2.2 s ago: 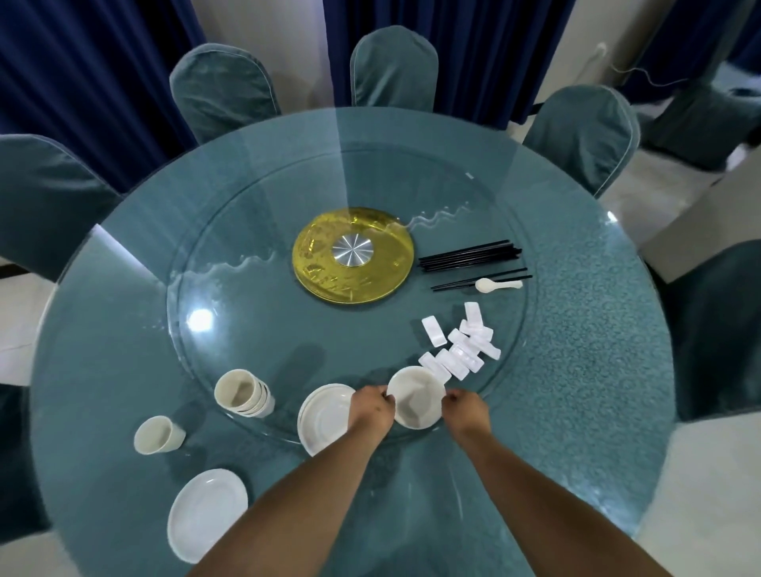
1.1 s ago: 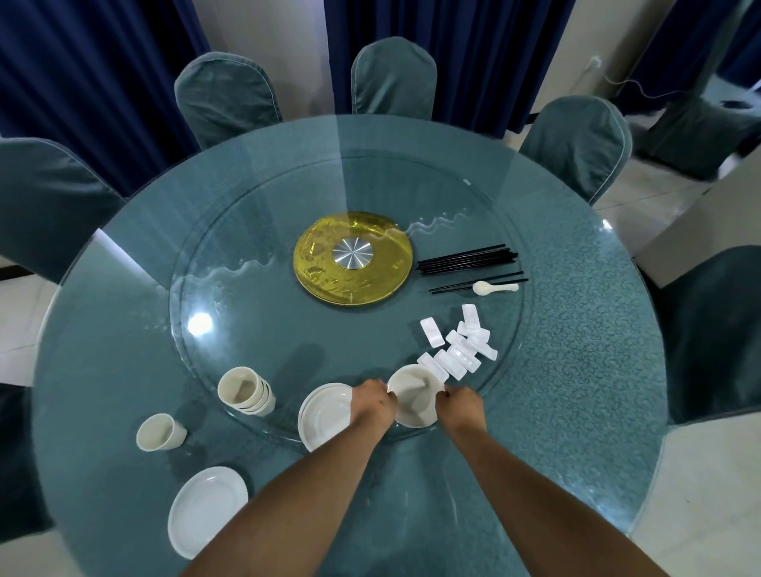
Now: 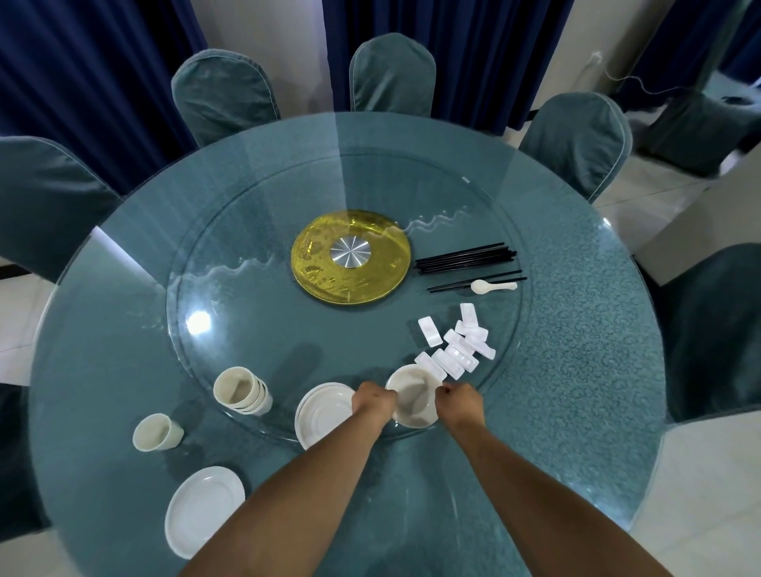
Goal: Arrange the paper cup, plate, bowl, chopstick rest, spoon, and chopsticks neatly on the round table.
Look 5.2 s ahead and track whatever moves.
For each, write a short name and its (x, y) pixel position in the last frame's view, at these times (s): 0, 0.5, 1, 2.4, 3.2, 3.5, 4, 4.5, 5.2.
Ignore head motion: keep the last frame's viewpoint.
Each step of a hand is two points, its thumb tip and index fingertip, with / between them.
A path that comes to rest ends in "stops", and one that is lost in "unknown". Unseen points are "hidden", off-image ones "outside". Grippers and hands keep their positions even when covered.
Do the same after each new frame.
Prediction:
white bowl: (414, 395) (406, 390) (305, 436) (194, 512) stops
left hand: (389, 399)/(386, 401) (373, 386)/(377, 392) (267, 445)/(276, 440) (154, 531)/(165, 518) (290, 470)/(289, 438) (286, 478)/(293, 430) (268, 460)/(268, 425) (282, 454)/(281, 418) (328, 442)/(330, 404)
right hand: (447, 393)/(441, 399) (442, 389)/(434, 393) (343, 421)/(338, 428) (241, 492)/(236, 498) (380, 444)/(366, 450) (403, 452)/(389, 457) (393, 451)/(378, 451) (386, 461)/(371, 471) (397, 462)/(384, 467)

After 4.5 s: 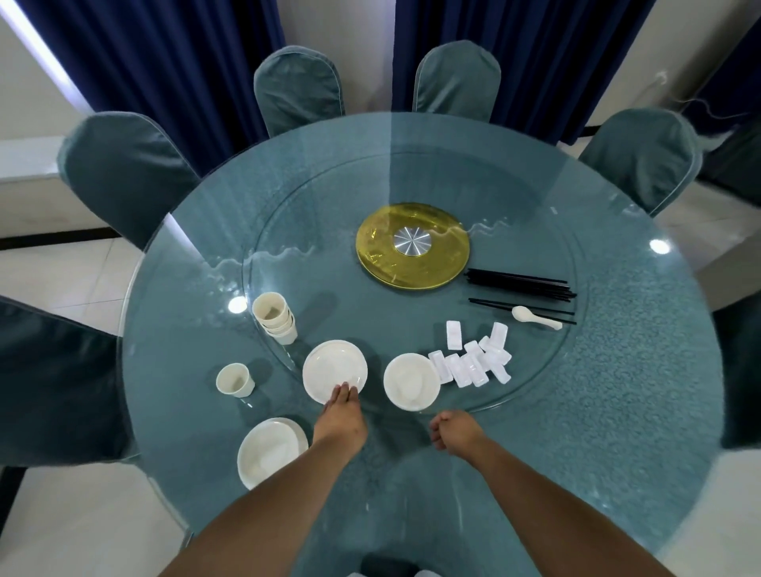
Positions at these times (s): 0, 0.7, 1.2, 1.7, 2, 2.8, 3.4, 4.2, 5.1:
white chopstick rest: (499, 371) (499, 371) (499, 371) (499, 371) (395, 321) (360, 441) (368, 450) stops
pair of black chopsticks: (521, 309) (521, 309) (521, 309) (521, 309) (521, 309) (521, 309) (521, 309) (426, 356) (393, 356)
left hand: (350, 411)/(348, 380) (394, 405)/(396, 373) (379, 415)/(382, 410) (380, 392)/(373, 399) (387, 389)/(378, 399) (347, 436)/(348, 437) (348, 421)/(353, 427) (377, 406)/(391, 384) (390, 370)/(396, 376)
right hand: (446, 430)/(434, 435) (457, 432)/(447, 433) (450, 418)/(440, 420) (441, 403)/(436, 410) (444, 407)/(435, 412) (412, 453)/(404, 461) (444, 424)/(440, 430) (458, 393)/(459, 386) (416, 409)/(424, 413)

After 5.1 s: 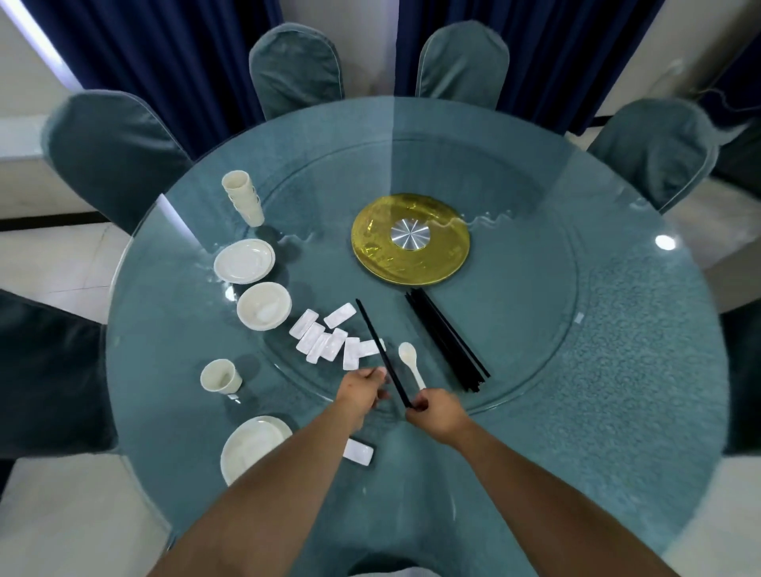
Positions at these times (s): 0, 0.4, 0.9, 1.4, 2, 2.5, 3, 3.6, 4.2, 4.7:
pair of black chopsticks: (385, 356) (342, 416) (329, 477) (322, 478) (328, 476) hidden hidden (319, 496) stops
white soup spoon: (411, 362) (411, 362) (411, 362) (411, 362) (411, 362) (411, 362) (409, 359) (411, 359) (403, 372) (363, 446)
left hand: (381, 371)/(387, 378) (347, 411)/(352, 414) (318, 500)/(318, 505) (310, 494)/(311, 493) (319, 490)/(315, 482) (351, 425)/(352, 426) (352, 415)/(357, 385) (355, 411)/(359, 388) (356, 411)/(366, 392) (327, 446)/(341, 445)
right hand: (407, 414)/(416, 418) (364, 463)/(373, 468) (382, 459)/(393, 481) (399, 464)/(410, 487) (402, 452)/(412, 472) (420, 412)/(427, 424) (422, 384)/(434, 389) (423, 382)/(428, 385) (410, 398)/(417, 407) (366, 482)/(364, 486)

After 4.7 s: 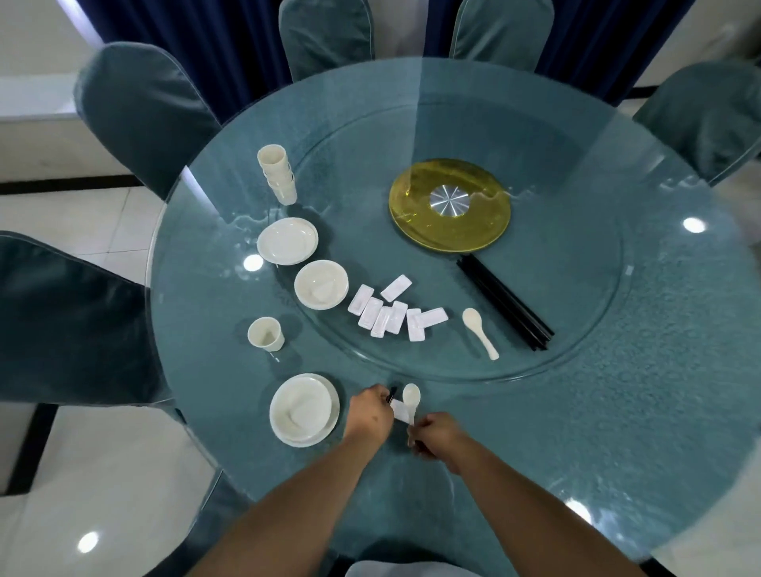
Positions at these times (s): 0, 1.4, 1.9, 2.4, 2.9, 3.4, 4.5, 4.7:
white soup spoon: (411, 403) (400, 428) stops
left hand: (375, 402)/(387, 402) (346, 480)/(350, 485) outside outside outside outside outside outside
right hand: (413, 437)/(412, 441) (413, 482)/(411, 493) outside outside outside (100, 564)/(87, 576) (38, 304)/(22, 308) (33, 290)/(22, 294)

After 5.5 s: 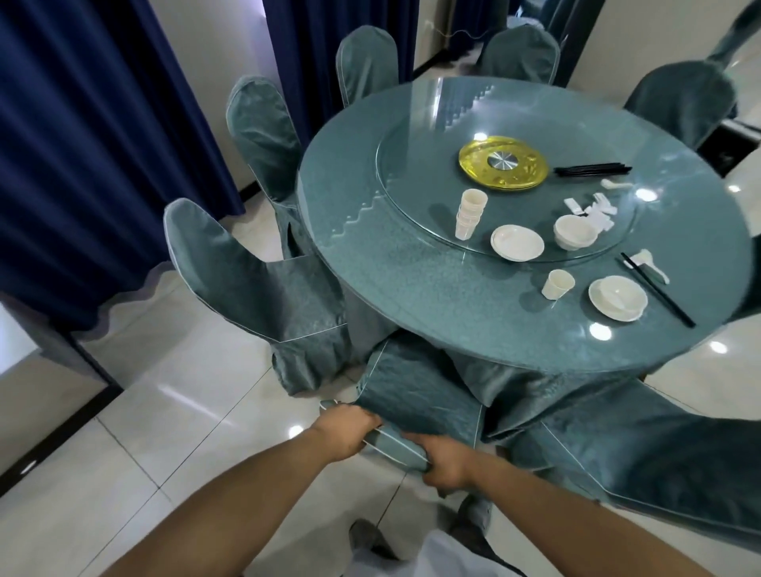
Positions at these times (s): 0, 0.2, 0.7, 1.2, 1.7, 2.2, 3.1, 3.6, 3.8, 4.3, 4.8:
chair with teal cover: (410, 410) (405, 419) (390, 453) (464, 227) stops
white paper cup: (473, 200) (473, 200) (473, 200) (473, 200) (473, 200) (473, 200) (476, 200) (469, 173) (441, 178) (402, 236) hidden
left hand: (361, 438)/(373, 429) (354, 445)/(362, 435) (308, 476)/(326, 466) (415, 494)/(412, 461) (492, 355)/(481, 352) (475, 239)/(462, 240) (485, 204)/(464, 192) (478, 175)/(459, 166) (451, 180)/(431, 172) (409, 243)/(392, 230) (421, 220)/(413, 223)
right hand: (426, 477)/(399, 434) (421, 483)/(392, 439) (364, 535)/(352, 468) (453, 467)/(438, 442) (549, 352)/(540, 353) (515, 256)/(511, 262) (508, 212)/(510, 221) (485, 209)/(480, 216) (468, 213)/(463, 221) (472, 244)/(469, 249) (501, 237)/(496, 241)

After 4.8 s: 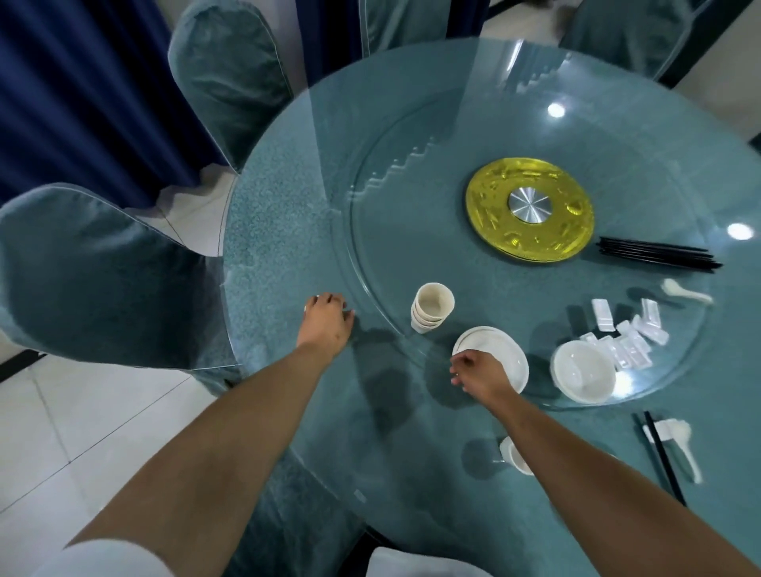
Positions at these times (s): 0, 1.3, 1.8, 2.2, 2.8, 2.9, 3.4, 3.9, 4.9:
white bowl: (583, 371) (583, 371) (583, 371) (583, 371) (583, 371) (583, 371) (581, 371) (569, 370) (529, 361)
small white plate: (492, 359) (482, 361) (381, 392) (362, 395) (362, 384) stops
left hand: (350, 307)/(341, 303) (454, 356)/(450, 366) (344, 394)/(344, 395) (329, 409)/(325, 409) (439, 359)/(438, 361) (464, 354)/(462, 353) (541, 351)/(535, 355) (554, 354)/(546, 350) (500, 350)/(497, 359)
right hand: (459, 364)/(449, 370) (523, 371)/(522, 377) (481, 392)/(481, 401) (470, 397)/(477, 410) (543, 371)/(537, 382) (568, 374)/(560, 384) (617, 387)/(623, 387) (605, 388)/(599, 391) (561, 378)/(561, 385)

